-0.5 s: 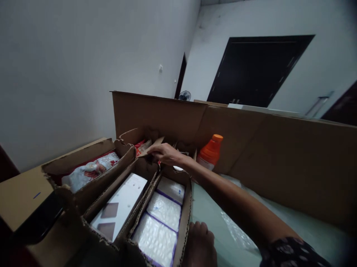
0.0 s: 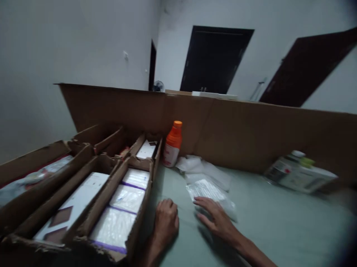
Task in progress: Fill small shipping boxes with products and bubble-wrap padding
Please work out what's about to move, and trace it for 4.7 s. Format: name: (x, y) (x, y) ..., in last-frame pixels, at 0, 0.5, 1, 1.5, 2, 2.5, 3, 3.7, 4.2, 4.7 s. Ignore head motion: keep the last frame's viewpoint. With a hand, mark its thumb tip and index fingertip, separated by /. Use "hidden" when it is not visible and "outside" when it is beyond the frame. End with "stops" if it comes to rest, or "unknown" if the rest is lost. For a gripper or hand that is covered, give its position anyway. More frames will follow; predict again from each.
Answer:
long bubble wrap sheet: (209, 197) (209, 197) (209, 197) (209, 197) (216, 178) (219, 188) (219, 188) (216, 189) (296, 259) outside
left hand: (172, 214)/(176, 214) (172, 213)/(174, 215) outside/(204, 249) (201, 226)/(202, 228) (197, 219)/(200, 220) (193, 217)/(199, 216) (194, 223)/(199, 220) outside/(212, 263) (197, 264)/(191, 234) outside
right hand: (197, 212)/(190, 203) (199, 235)/(193, 219) (201, 251)/(193, 239) (208, 244)/(200, 233) (213, 199)/(206, 189) (214, 205)/(206, 197) (212, 231)/(203, 229) (209, 197)/(203, 185) (255, 249)/(234, 240) outside

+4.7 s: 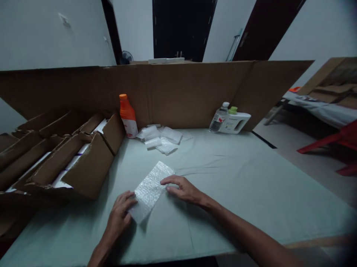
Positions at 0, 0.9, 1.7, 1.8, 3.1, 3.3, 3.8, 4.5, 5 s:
cardboard box with purple-edged tissue packs: (75, 167) (84, 165) (125, 175) (134, 168) (163, 147) stops
long bubble wrap sheet: (151, 191) (138, 203) (149, 197) (149, 197) (149, 197) (144, 196) (150, 203) (165, 129) (165, 136)
left hand: (125, 210)/(135, 202) (83, 175)/(87, 171) (110, 199)/(103, 193) (119, 188)/(111, 181) (131, 197)/(135, 185) (140, 211)/(148, 200) (125, 214)/(122, 211) (144, 129)/(146, 128) (146, 134)/(146, 131)
right hand: (167, 191)/(159, 188) (159, 194)/(154, 191) (159, 177)/(153, 168) (165, 172)/(159, 166) (184, 189)/(180, 187) (156, 201)/(148, 194) (174, 186)/(173, 182) (183, 128)/(181, 127) (178, 134)/(181, 133)

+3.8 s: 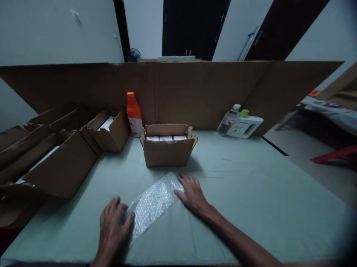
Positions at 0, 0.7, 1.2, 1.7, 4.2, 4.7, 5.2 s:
long bubble wrap sheet: (153, 205) (173, 130) (172, 137) (171, 135) hidden hidden hidden
left hand: (127, 212)/(125, 209) (150, 129)/(153, 127) (152, 133)/(152, 130) (145, 133)/(144, 134) (188, 202)/(193, 186) (143, 180)/(143, 162) (112, 130)/(115, 129)
right hand: (177, 188)/(177, 184) (191, 130)/(189, 128) (186, 135)/(188, 134) (201, 128)/(199, 134) unknown

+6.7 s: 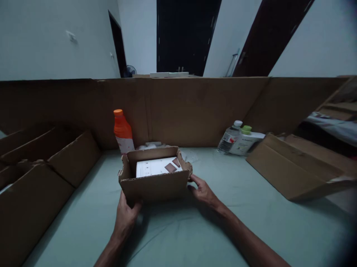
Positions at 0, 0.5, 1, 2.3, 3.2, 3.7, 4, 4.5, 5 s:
narrow bubble wrap sheet: (177, 164) (188, 186) (208, 225) outside outside outside outside outside outside
right hand: (188, 184)/(179, 171) (184, 155)/(180, 153) (225, 223)/(214, 216) (179, 255)/(173, 236) outside outside outside outside (201, 262)/(193, 237)

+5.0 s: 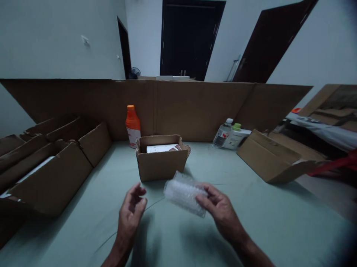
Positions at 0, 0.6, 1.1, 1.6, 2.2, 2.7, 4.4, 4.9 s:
small cardboard box with white product carton: (162, 158) (162, 160) (161, 159) (161, 158) (186, 157) (193, 196) (346, 209) (346, 209)
narrow bubble wrap sheet: (186, 194) (145, 147) (144, 148) hidden hidden (165, 185) hidden hidden
left hand: (144, 197)/(140, 185) (146, 183)/(139, 167) (146, 183)/(140, 168) (145, 183)/(139, 168) (164, 177)/(158, 163) (158, 215)/(154, 201) (166, 230)/(173, 219) (42, 170)/(43, 159)
right hand: (194, 194)/(190, 189) (146, 141)/(147, 144) (141, 151)/(141, 151) (179, 144)/(177, 143) (199, 171)/(203, 157) (220, 221)/(216, 184) unknown

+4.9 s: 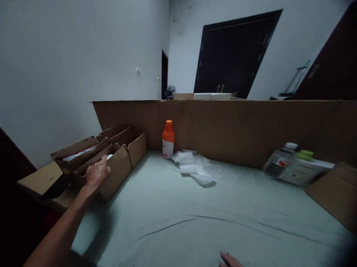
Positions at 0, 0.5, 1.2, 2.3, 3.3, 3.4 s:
long cardboard box with white product carton: (106, 172) (163, 224) (172, 210) (179, 192) (175, 188) (175, 188)
wide bubble wrap sheet: (205, 177) (205, 177) (205, 177) (234, 200) (286, 265) (292, 266)
left hand: (107, 165)/(108, 157) (129, 233)/(142, 233) (155, 225)/(152, 207) (166, 206)/(160, 196) outside outside

